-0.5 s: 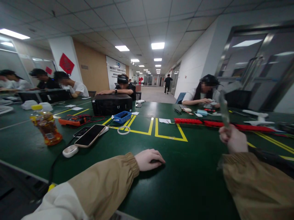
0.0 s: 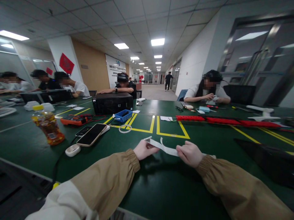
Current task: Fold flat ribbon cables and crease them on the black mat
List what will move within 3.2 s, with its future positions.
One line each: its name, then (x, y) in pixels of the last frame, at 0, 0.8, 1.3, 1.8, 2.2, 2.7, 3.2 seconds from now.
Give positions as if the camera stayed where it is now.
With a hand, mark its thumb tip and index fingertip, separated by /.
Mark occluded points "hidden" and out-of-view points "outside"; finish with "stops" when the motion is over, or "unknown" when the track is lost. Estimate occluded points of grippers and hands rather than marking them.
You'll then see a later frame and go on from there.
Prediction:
white flat ribbon cable: (165, 149) (159, 139) (170, 138) (174, 137) (175, 139) (175, 138) (170, 140)
left hand: (160, 150)/(160, 149) (142, 128)/(140, 137) (145, 130)/(143, 140) (134, 124)/(145, 136) (150, 134)/(149, 139) (147, 134)/(146, 137) (144, 130)/(143, 135)
right hand: (178, 149)/(181, 154) (168, 156)/(165, 155) (181, 136)/(178, 135) (185, 136)/(184, 143) (185, 136)/(186, 147) (183, 137)/(179, 143) (178, 142)/(173, 141)

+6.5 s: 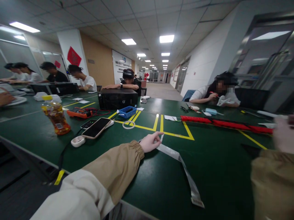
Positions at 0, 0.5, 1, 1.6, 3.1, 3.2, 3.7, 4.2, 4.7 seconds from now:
white flat ribbon cable: (178, 157) (179, 155) (181, 154) (187, 157) (177, 157) (177, 157) (177, 159) stops
black mat: (251, 152) (251, 152) (232, 141) (220, 134) (167, 144) stops
left hand: (160, 143)/(164, 135) (160, 147)/(165, 135) (162, 149)/(167, 140) (164, 150)/(171, 144) (159, 155)/(161, 147) (159, 155)/(161, 147) (159, 155)/(161, 148) (159, 155)/(161, 145) (161, 150)/(160, 141)

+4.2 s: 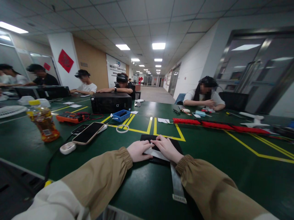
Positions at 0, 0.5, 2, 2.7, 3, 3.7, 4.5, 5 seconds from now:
left hand: (152, 157)/(154, 147) (154, 152)/(154, 144) (154, 149)/(150, 151) (154, 150)/(151, 151) (154, 150)/(151, 150) (153, 151)/(149, 151) (155, 153)/(151, 152) (159, 165)/(153, 163)
right hand: (155, 141)/(151, 143) (155, 142)/(151, 140) (161, 141)/(160, 138) stops

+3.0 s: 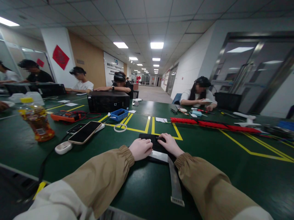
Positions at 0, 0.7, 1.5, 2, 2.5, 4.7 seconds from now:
white flat ribbon cable: (167, 158) (167, 158) (168, 157) (167, 158) (170, 153) (236, 148)
black mat: (158, 147) (158, 147) (158, 147) (158, 147) (161, 140) (251, 150)
left hand: (152, 149)/(149, 149) (152, 150)/(148, 150) (153, 152)/(149, 151) (157, 164)/(151, 162) (160, 166)/(152, 163) (159, 165)/(154, 162)
right hand: (158, 140)/(159, 139) (158, 140)/(159, 139) (158, 140)/(158, 138) (158, 140)/(158, 139) (167, 132)/(167, 132) (225, 142)/(227, 141)

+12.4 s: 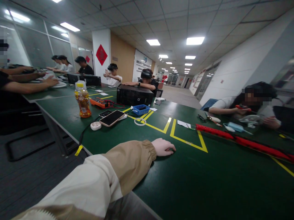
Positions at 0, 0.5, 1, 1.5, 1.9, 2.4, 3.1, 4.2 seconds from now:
white flat ribbon cable: hidden hidden (239, 149) (171, 141) (171, 145) (179, 145) (180, 136) (183, 145)
left hand: (173, 153)/(175, 151) (173, 153)/(175, 151) (172, 153)/(174, 153) (172, 142)/(171, 149) (173, 142)/(169, 152) (168, 132)/(166, 139) (162, 127)/(165, 135) (143, 128)/(142, 126)

